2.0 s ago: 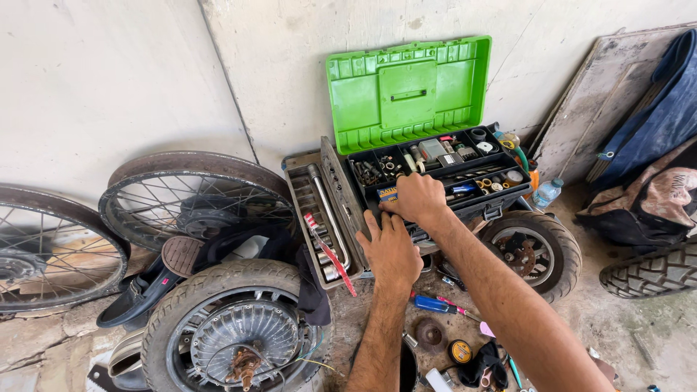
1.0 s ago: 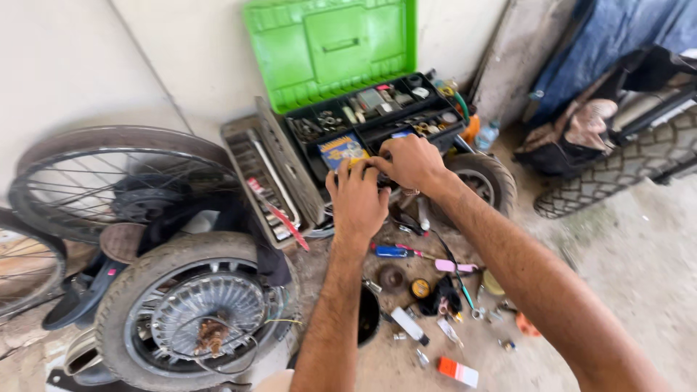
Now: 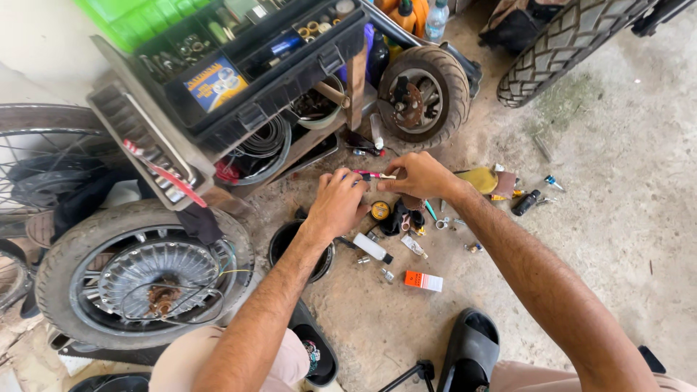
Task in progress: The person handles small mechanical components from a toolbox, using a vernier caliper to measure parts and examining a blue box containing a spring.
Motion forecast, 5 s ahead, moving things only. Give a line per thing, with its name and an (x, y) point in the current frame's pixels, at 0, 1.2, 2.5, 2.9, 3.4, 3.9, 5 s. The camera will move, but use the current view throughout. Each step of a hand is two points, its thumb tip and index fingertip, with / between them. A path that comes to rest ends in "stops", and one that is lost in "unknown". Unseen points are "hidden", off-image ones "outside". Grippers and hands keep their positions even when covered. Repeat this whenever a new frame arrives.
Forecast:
brown cloth rag: (412, 201) (457, 256) hidden hidden (427, 217) (424, 198) (379, 263)
flat silver metal clip: hidden (441, 209) hidden hidden hidden (395, 186) (353, 216)
left hand: (364, 211)/(366, 189) (408, 255)/(402, 247) (415, 263)/(409, 256) (416, 259)/(410, 252) (398, 200)/(403, 197) (392, 195)/(397, 189) (353, 240)/(348, 217)
right hand: (381, 186)/(391, 177) (449, 239)/(448, 233) (434, 223)/(439, 210) (434, 218)/(442, 210) (412, 195)/(410, 186) (422, 170)/(418, 168) (366, 266)/(368, 234)

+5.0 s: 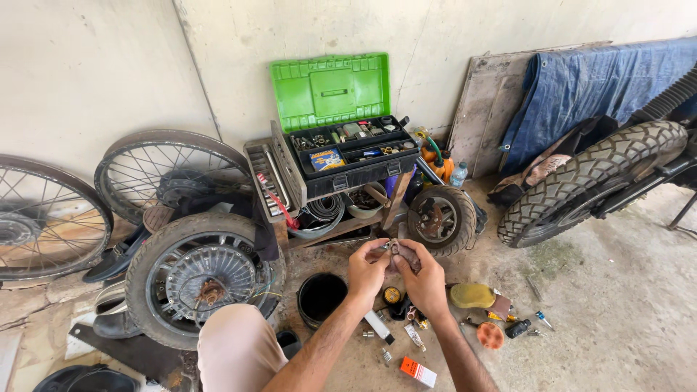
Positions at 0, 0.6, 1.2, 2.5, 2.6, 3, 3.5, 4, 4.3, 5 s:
brown cloth rag: (405, 259) (417, 251) (401, 237) (383, 181) (383, 180) (383, 179) (382, 179) hidden hidden hidden
flat silver metal clip: (390, 247) (383, 247) (378, 227) (367, 165) (366, 166) (364, 175) (360, 165) (360, 165) (360, 165) hidden
left hand: (390, 252)/(390, 241) (382, 247)/(377, 240) (372, 221)/(370, 218) (365, 190)/(361, 190) (368, 190)/(363, 190) (375, 197)/(371, 195) (378, 202)/(374, 202) (394, 231)/(392, 227) (409, 268)/(406, 264) (432, 330)/(428, 327)
right hand: (398, 257)/(403, 242) (411, 250)/(413, 237) (399, 243)/(398, 220) (374, 167)/(374, 163) (373, 167)/(373, 163) (375, 174)/(378, 174) (377, 173)/(378, 170) (407, 218)/(407, 215) (437, 261)/(434, 259) (468, 336)/(467, 344)

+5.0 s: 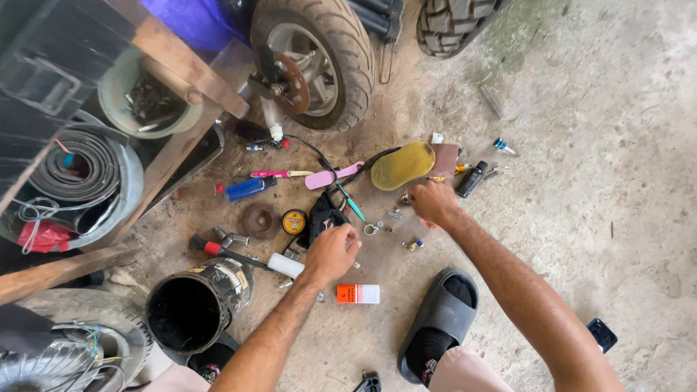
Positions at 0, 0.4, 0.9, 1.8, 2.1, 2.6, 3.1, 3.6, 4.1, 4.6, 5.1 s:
brown cloth rag: hidden hidden (438, 202) (425, 236) (423, 235) (420, 233) (416, 231) (380, 210) (204, 231) (9, 216) hidden
small blue and metal fitting: (419, 243) (419, 243) (419, 243) hidden hidden hidden (394, 206) (348, 180) (77, 221) outside hidden
left hand: (359, 243)/(354, 237) (370, 245)/(366, 242) (379, 229)/(375, 226) (394, 210)/(390, 204) (394, 221)/(389, 216) (393, 221)/(389, 214) (392, 211)/(387, 203) (351, 194)/(345, 180) (113, 219)/(96, 194) outside outside
right hand: (414, 200)/(416, 207) (408, 195)/(414, 194) (421, 182)/(419, 181) (415, 227)/(410, 224) (419, 227)/(417, 223) (409, 224)/(410, 216) (401, 213)/(400, 201) (357, 189)/(356, 177) (147, 213)/(150, 195) outside outside

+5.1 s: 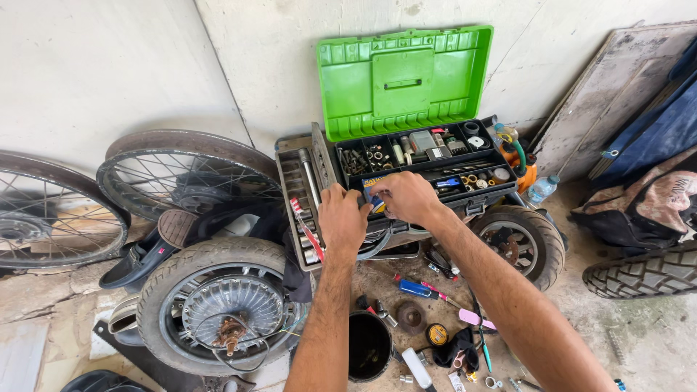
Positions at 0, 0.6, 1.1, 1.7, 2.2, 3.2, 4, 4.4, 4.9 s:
bent wire spring clip: outside outside outside outside outside outside outside (600, 374) (615, 363)
left hand: (371, 207)/(359, 195) (351, 204)/(352, 194) (368, 205)/(367, 196) (478, 291)/(478, 280) (530, 367)/(531, 357) outside outside (584, 374)/(580, 373) (592, 364)/(596, 369)
right hand: (384, 196)/(374, 195) (380, 205)/(362, 204) (396, 206)/(383, 201) (507, 285)/(500, 273) (583, 360)/(571, 347) outside/(587, 391) outside (580, 381)/(576, 374) (600, 375)/(589, 373)

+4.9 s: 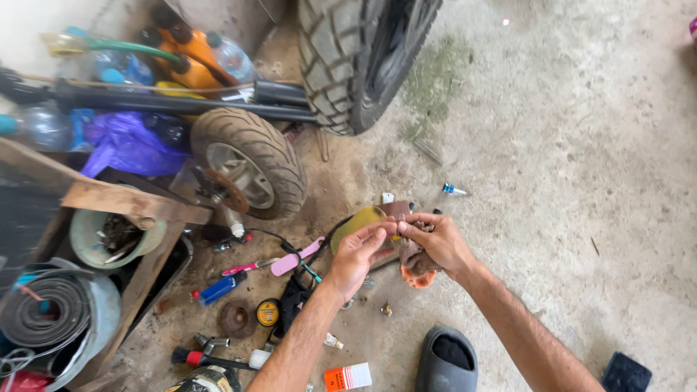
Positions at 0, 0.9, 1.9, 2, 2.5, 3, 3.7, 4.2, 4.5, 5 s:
brown cloth rag: (419, 257) (238, 333) outside outside outside outside outside outside outside outside
bent wire spring clip: (390, 221) (169, 308) outside outside hidden hidden hidden outside outside outside
left hand: (381, 231)/(393, 226) (182, 320)/(191, 305) outside outside outside outside outside outside outside outside
right hand: (401, 227)/(398, 227) (208, 307)/(218, 297) outside outside outside outside outside outside outside outside

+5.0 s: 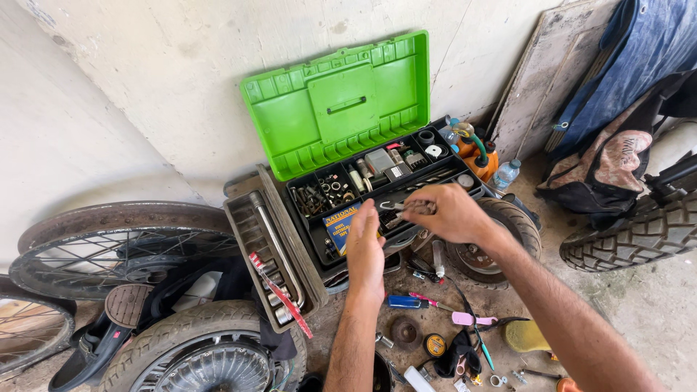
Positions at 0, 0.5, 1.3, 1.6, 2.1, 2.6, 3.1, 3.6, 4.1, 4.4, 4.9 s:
brown cloth rag: (420, 208) (413, 210) (428, 202) (434, 198) (444, 253) (441, 325) (500, 355) (538, 344) (542, 341) (543, 342) (564, 321)
long metal coil spring: (598, 312) (598, 312) (598, 312) (598, 312) (598, 312) (598, 312) (598, 312) (598, 312) (598, 312) (595, 308) (588, 298)
left hand: (370, 213)/(372, 200) (386, 219)/(394, 215) (374, 219)/(383, 213) (373, 221)/(383, 217) (446, 258)/(433, 246) (447, 322)/(443, 317) (509, 351)/(503, 349) (547, 339)/(538, 338) (552, 334)/(540, 334) (554, 335)/(539, 332) (566, 309)/(557, 305)
right hand: (406, 218)/(408, 210) (412, 213)/(411, 209) (415, 217)/(405, 216) (425, 205)/(416, 190) (442, 277)/(451, 237) (509, 355)/(507, 309) (566, 360)/(561, 345) (583, 343)/(579, 327) (575, 330)/(567, 321) (573, 322)/(570, 319) (591, 325)/(585, 311)

